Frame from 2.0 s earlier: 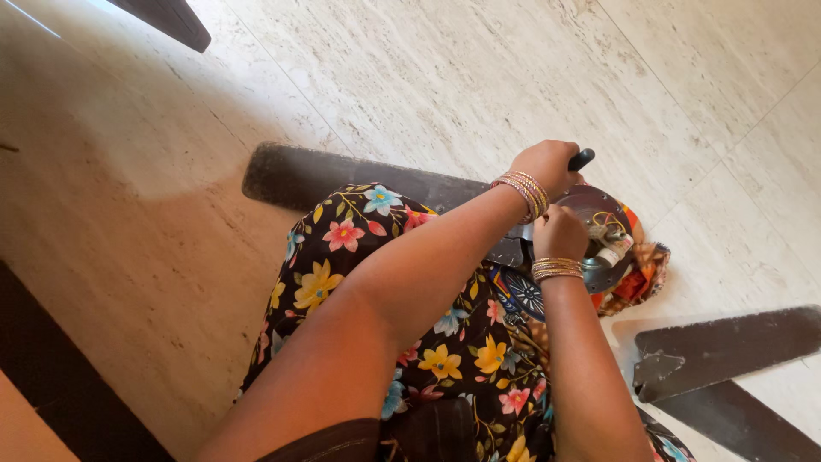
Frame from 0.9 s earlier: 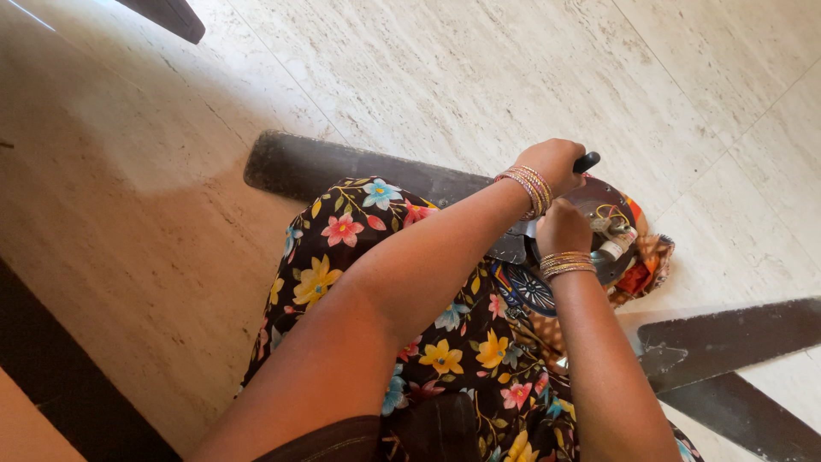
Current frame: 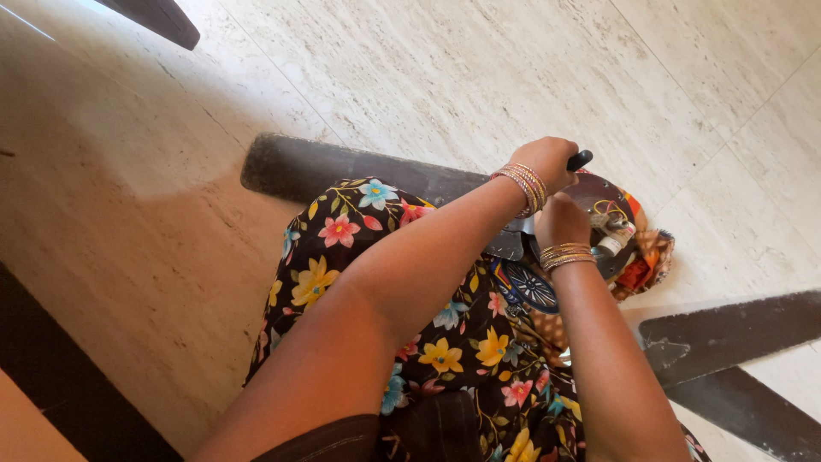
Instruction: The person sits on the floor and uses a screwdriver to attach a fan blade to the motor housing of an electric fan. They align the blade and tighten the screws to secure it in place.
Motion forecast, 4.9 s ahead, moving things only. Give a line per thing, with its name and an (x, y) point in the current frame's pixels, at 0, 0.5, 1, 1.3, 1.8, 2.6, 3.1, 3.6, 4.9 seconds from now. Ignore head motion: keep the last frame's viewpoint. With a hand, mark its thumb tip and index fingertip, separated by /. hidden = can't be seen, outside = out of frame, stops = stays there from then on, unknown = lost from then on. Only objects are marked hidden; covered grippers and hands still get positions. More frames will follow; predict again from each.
black-handled screwdriver: (579, 160) (576, 160) (581, 165) (586, 169) (590, 165) (642, 180) (711, 256) (638, 224) (586, 335)
dark brown fan blade: (378, 175) (378, 175) (378, 175) (378, 175) (389, 172) (401, 164) (593, 117) (754, 297) (747, 351)
left hand: (573, 179)/(569, 165) (565, 174)/(564, 164) (574, 178)/(572, 168) (581, 187)/(578, 170) (586, 183)/(581, 166) (646, 198)/(640, 178) (710, 273)/(723, 245) (649, 243)/(641, 221) (567, 335)/(574, 320)
right hand: (541, 207)/(550, 212) (565, 200)/(567, 198) (535, 301)/(536, 295) (528, 308)/(529, 299) (531, 254)/(523, 248) (525, 220)/(528, 210) (644, 259)/(637, 245) (681, 362)/(676, 359) (581, 341)/(588, 321)

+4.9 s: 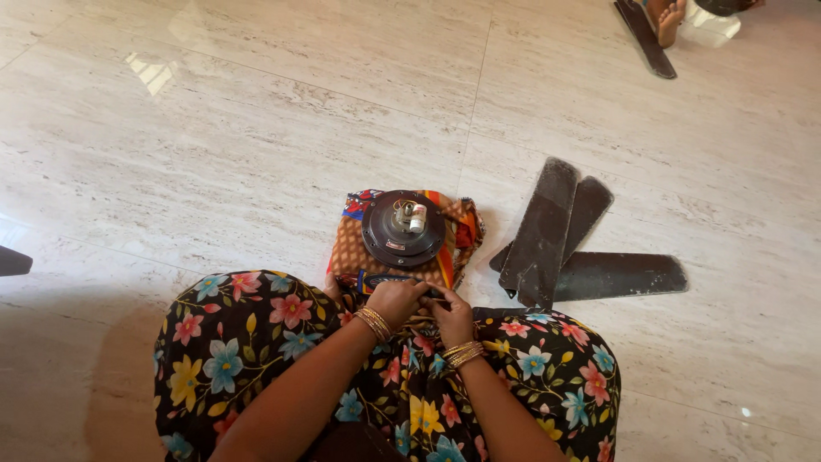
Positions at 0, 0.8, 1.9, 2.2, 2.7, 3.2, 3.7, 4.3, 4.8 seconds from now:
black-handled screwdriver: (431, 293) (472, 283) (406, 296) (401, 294) (404, 291) (425, 276) (456, 274) (440, 273) (449, 276)
left hand: (422, 302)/(420, 289) (396, 310)/(395, 302) (387, 305)/(386, 306) (388, 300)/(388, 299) (373, 298)/(368, 299) (371, 295)/(368, 293) (374, 303)/(363, 300) (378, 307)/(369, 305) (382, 319)/(377, 313)
right hand: (426, 298)/(425, 282) (484, 270)/(470, 268) (412, 303)/(404, 290) (405, 301)/(399, 294) (403, 303)/(395, 294) (417, 280)/(413, 277) (444, 277)/(451, 276) (430, 277)/(443, 283) (438, 284)/(444, 286)

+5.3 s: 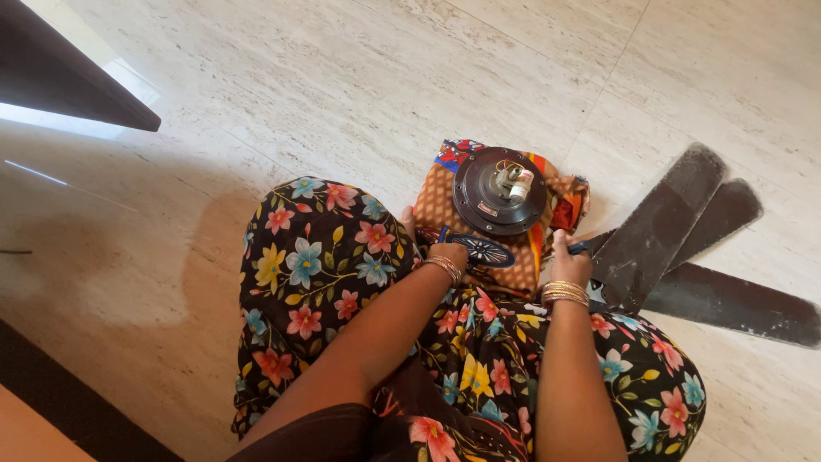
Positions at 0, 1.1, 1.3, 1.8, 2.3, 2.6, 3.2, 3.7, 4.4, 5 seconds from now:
black-handled screwdriver: (575, 249) (641, 261) (615, 261) (605, 258) (606, 253) (604, 251) (620, 247) (684, 277) (647, 284) (647, 275)
left hand: (464, 273)/(457, 262) (457, 261)/(459, 260) (459, 261)/(461, 260) (471, 272)/(471, 264) (473, 272)/(478, 266) (481, 263)/(483, 250) (479, 258)/(487, 237) stops
right hand: (559, 231)/(557, 243) (618, 264)/(621, 265) (597, 274)/(604, 275) (591, 266)/(597, 269) (589, 252)/(593, 264) (588, 237)/(584, 257) (606, 231)/(600, 242) (663, 273)/(661, 287) (622, 289)/(641, 305) (629, 267)/(632, 285)

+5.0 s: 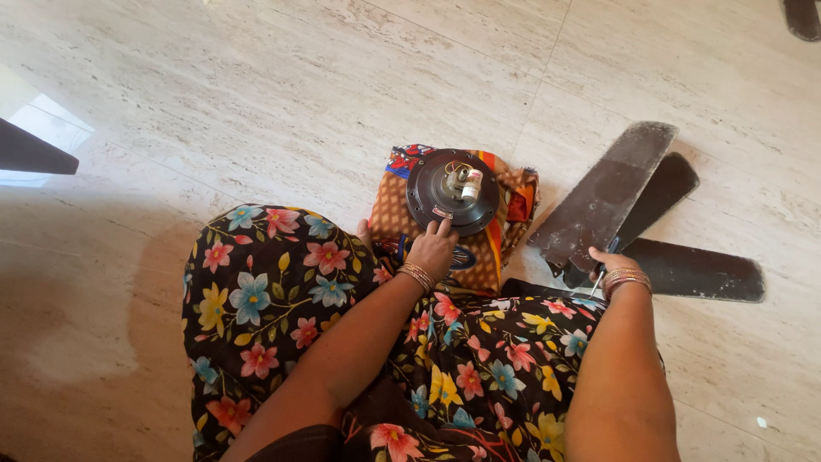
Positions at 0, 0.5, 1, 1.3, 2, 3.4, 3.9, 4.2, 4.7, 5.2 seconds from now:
black-handled screwdriver: (608, 253) (602, 249) (570, 259) (547, 264) (523, 259) (549, 219) (553, 219) (554, 212) (549, 217) (548, 209)
dark brown fan blade: (605, 196) (604, 195) (612, 217) (613, 241) (596, 259) (602, 262) (605, 265) (559, 259) (548, 264) (538, 259)
left hand: (448, 251)/(452, 237) (447, 251)/(452, 236) (448, 252)/(452, 236) (447, 253)/(452, 237) (448, 253)/(453, 238) (463, 267)/(460, 254) (473, 277)/(468, 267) (481, 280)/(474, 263) (486, 281)/(477, 259) (472, 299)/(470, 291)
right hand: (590, 247)/(595, 263) (594, 231)/(597, 232) (560, 238)/(552, 247) (541, 243)/(534, 248) (510, 241)/(500, 247) (542, 222)/(546, 207) (540, 223)/(549, 217) (538, 218)/(544, 219) (531, 222)/(535, 224) (538, 210)/(543, 209)

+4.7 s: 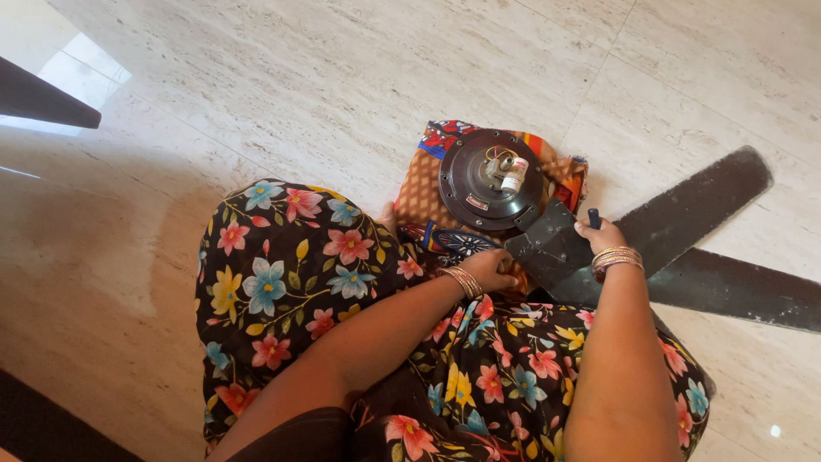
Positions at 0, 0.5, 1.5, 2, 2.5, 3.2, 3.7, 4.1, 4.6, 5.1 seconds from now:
black-handled screwdriver: (594, 219) (596, 211) (634, 247) (602, 240) (570, 238) (539, 241) (564, 230) (552, 230) (539, 235) (547, 227)
dark brown fan blade: (590, 280) (580, 275) (614, 316) (614, 316) (614, 316) (614, 316) (606, 296) (599, 289) (600, 286) (607, 295)
left hand: (515, 285)/(507, 259) (497, 301)/(495, 291) (456, 259)/(456, 258) (457, 253)/(456, 256) (493, 249)/(490, 252) (500, 233)/(506, 238) (517, 253)/(508, 250) (526, 248)/(525, 256) stops
right hand: (573, 222)/(576, 225) (583, 211)/(589, 210) (613, 231)/(609, 236) (583, 230)/(583, 233) (548, 232)/(544, 232) (518, 239)/(519, 231) (542, 229)/(541, 222) (536, 228)/(534, 224) (529, 243)/(530, 234) (534, 233)/(536, 230)

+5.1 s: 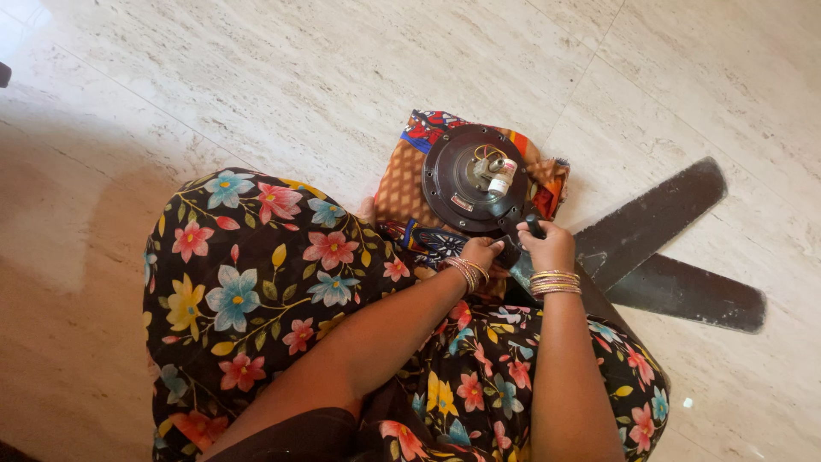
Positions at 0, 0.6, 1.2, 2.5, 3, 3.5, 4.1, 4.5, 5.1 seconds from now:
black-handled screwdriver: (534, 227) (560, 223) (557, 221) (516, 219) (515, 215) (515, 219) (543, 214) (516, 219) (514, 217)
left hand: (503, 240)/(509, 248) (505, 241)/(510, 245) (504, 243)/(508, 245) (505, 242)/(510, 248) (493, 240)/(484, 245) (498, 230)/(502, 217) (501, 229)/(503, 220) (498, 226)/(499, 218) (492, 218)/(492, 214)
right hand: (521, 233)/(522, 229) (542, 220)/(544, 216) (542, 219)/(545, 215) (505, 223)/(516, 217) (502, 221)/(512, 219) (504, 222)/(510, 217) (525, 218)/(532, 222) (509, 226)/(511, 219) (501, 225)/(509, 220)

